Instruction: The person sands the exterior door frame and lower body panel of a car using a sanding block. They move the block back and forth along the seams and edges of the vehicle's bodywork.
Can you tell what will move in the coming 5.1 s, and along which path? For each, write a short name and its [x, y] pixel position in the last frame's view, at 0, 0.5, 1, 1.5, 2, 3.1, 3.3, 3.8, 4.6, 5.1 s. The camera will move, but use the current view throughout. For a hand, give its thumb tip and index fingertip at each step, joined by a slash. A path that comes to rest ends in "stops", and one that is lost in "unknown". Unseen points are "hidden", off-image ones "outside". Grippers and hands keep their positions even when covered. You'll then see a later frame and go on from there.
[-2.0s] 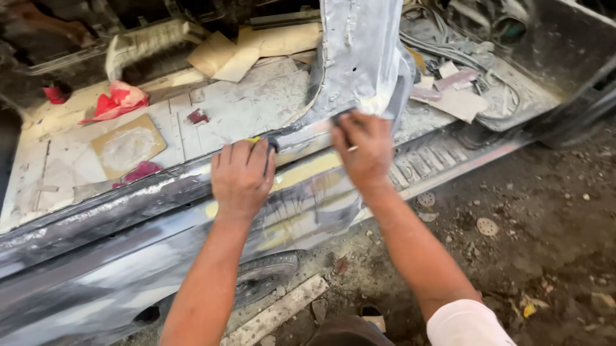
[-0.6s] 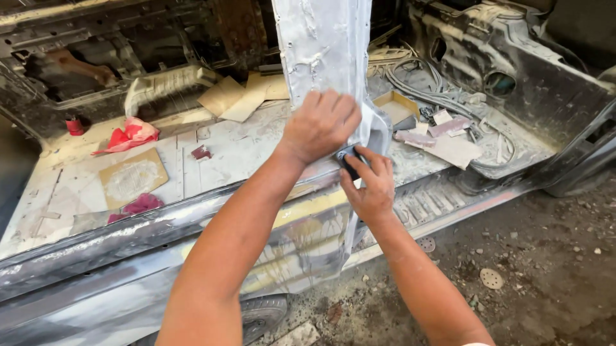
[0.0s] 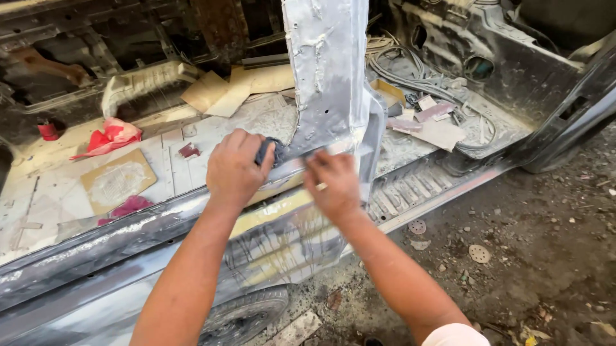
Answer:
black sandpaper-wrapped sanding block: [313, 163] [296, 175] [340, 154] [348, 152] [317, 166] [320, 166] [303, 172] [336, 159] [311, 168] [347, 155]
left hand: [275, 147]/[263, 142] [284, 162]/[268, 147] [283, 156]/[268, 146] [281, 152]/[268, 146] stops
right hand: [305, 174]/[309, 160] [292, 192]/[293, 177] [333, 163]/[335, 150] [335, 159]/[339, 147] [314, 173]/[316, 161] [311, 173]/[315, 161] [302, 180]/[304, 168] [323, 166]/[325, 154] [309, 176]/[310, 163] [336, 163]/[338, 150]

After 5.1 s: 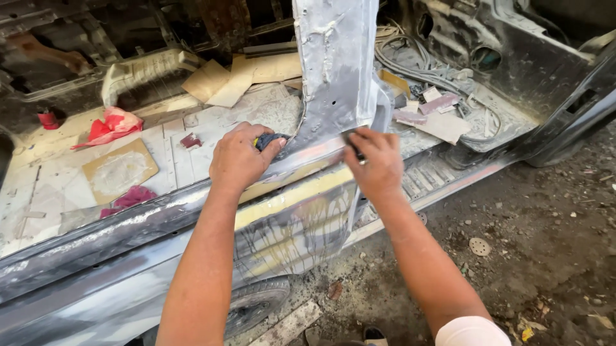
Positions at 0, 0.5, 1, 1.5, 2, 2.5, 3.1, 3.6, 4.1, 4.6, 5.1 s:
black sandpaper-wrapped sanding block: [354, 145] [356, 138] [361, 154] [282, 181] [248, 194] [259, 185] [340, 163] [337, 156] [318, 159] [328, 156] [292, 172]
yellow and dark grey rag: [266, 142] [268, 133] [319, 113] [242, 147] [200, 163] [203, 157] [203, 165] [206, 162] stops
left hand: [284, 141]/[273, 137] [286, 134]/[274, 128] [353, 133]/[347, 131] [256, 141]/[246, 138] [216, 167]/[208, 163] [219, 164]/[212, 162] [223, 172]/[213, 169] [222, 171]/[213, 165] [223, 168]/[213, 165] stops
right hand: [343, 153]/[345, 140] [352, 144]/[356, 132] [350, 158]/[354, 147] [277, 193]/[278, 179] [240, 200]/[241, 186] [254, 194]/[252, 180] [337, 167]/[337, 155] [327, 160]/[330, 146] [323, 178]/[313, 165] [328, 175]/[324, 156] [297, 189]/[286, 176]

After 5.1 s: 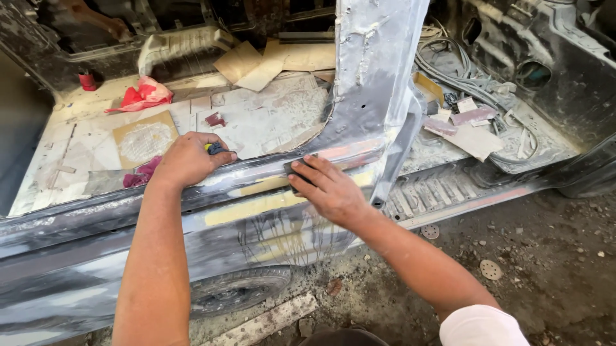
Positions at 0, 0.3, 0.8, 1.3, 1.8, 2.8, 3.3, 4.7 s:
black sandpaper-wrapped sanding block: [299, 173] [350, 156] [326, 162] [324, 167] [316, 171] [287, 177] [289, 172] [299, 175]
yellow and dark grey rag: [212, 148] [211, 149] [258, 137] [287, 139] [283, 133] [245, 143] [252, 139] [211, 146]
left hand: [234, 158]/[223, 155] [234, 162]/[223, 157] [281, 136]/[269, 127] [302, 136]/[292, 131] [302, 135]/[291, 131] [263, 148]/[253, 145] [270, 145]/[259, 142] [229, 155]/[220, 151]
right hand: [302, 191]/[292, 176] [352, 170]/[346, 160] [329, 176]/[322, 167] [344, 174]/[333, 166] [312, 189]/[307, 174] [290, 191]/[284, 176] [292, 188]/[289, 174] [298, 183]/[297, 173]

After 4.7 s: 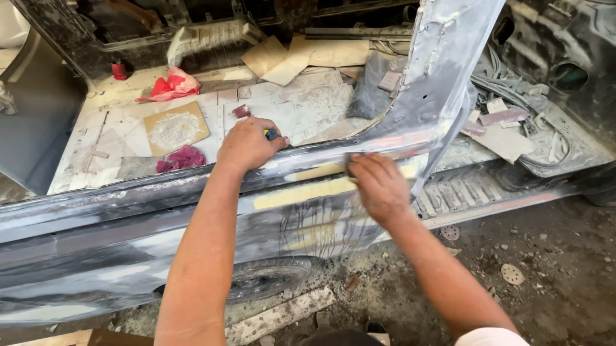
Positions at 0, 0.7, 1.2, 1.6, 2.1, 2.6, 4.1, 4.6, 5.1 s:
black sandpaper-wrapped sanding block: [354, 166] [315, 168] [382, 153] [350, 160] [346, 159] [330, 175] [300, 178] [264, 175] [304, 168]
yellow and dark grey rag: [270, 134] [286, 133] [285, 150] [216, 161] [240, 128] [287, 131] [286, 128] [255, 133] [256, 133]
left hand: [287, 143]/[277, 139] [300, 128]/[290, 119] [302, 169]/[302, 160] [230, 176]/[226, 173] [256, 123]/[243, 123] [302, 133]/[289, 131] [301, 136]/[287, 134] [272, 141]/[259, 133] [270, 145]/[259, 139]
right hand: [352, 174]/[353, 164] [314, 180]/[313, 168] [379, 161]/[381, 149] [343, 171]/[347, 160] [347, 166]/[344, 157] [322, 187]/[321, 174] [316, 188]/[301, 175] [280, 188]/[270, 176] [304, 177]/[304, 167]

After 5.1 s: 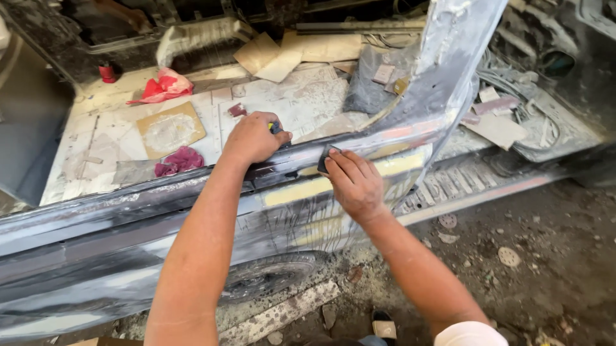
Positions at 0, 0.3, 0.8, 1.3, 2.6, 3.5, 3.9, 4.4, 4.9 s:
black sandpaper-wrapped sanding block: [329, 160] [309, 168] [299, 172] [343, 160] [387, 152] [407, 160] stops
yellow and dark grey rag: [275, 128] [275, 131] [275, 128] [271, 128] [316, 155] [378, 191] [392, 190] [400, 190] [389, 191]
left hand: [291, 138]/[278, 134] [290, 138]/[278, 127] [292, 139]/[277, 132] [291, 139]/[276, 135] [333, 146]/[318, 144] [386, 174]/[382, 174] [395, 178]/[387, 179] [405, 181]/[400, 176] [400, 179]/[397, 173]
right hand: [330, 168]/[329, 158] [319, 180]/[308, 169] [308, 184]/[296, 173] [351, 174]/[340, 165] [381, 173]/[388, 155] [397, 185]/[403, 136] [392, 177]/[409, 132] [398, 165]/[412, 128] [403, 162]/[407, 131]

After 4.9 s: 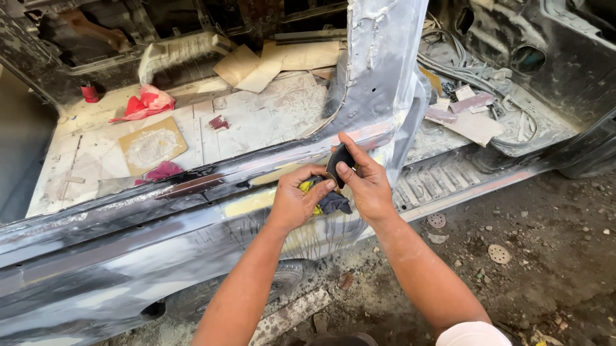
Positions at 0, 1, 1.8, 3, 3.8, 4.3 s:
black sandpaper-wrapped sanding block: [340, 164] [341, 179] [359, 136] [359, 137] [352, 142] [380, 139]
yellow and dark grey rag: [325, 197] [324, 203] [273, 118] [276, 124] stops
left hand: [334, 184]/[333, 178] [342, 181]/[330, 184] [290, 114]/[276, 116] [303, 132]/[281, 127] [297, 132]/[277, 128] [296, 132]/[277, 126]
right hand: [338, 167]/[342, 136] [343, 185]/[347, 152] [351, 145]/[359, 130] [349, 156]/[351, 141] [344, 146]/[347, 135] [367, 148]/[377, 134]

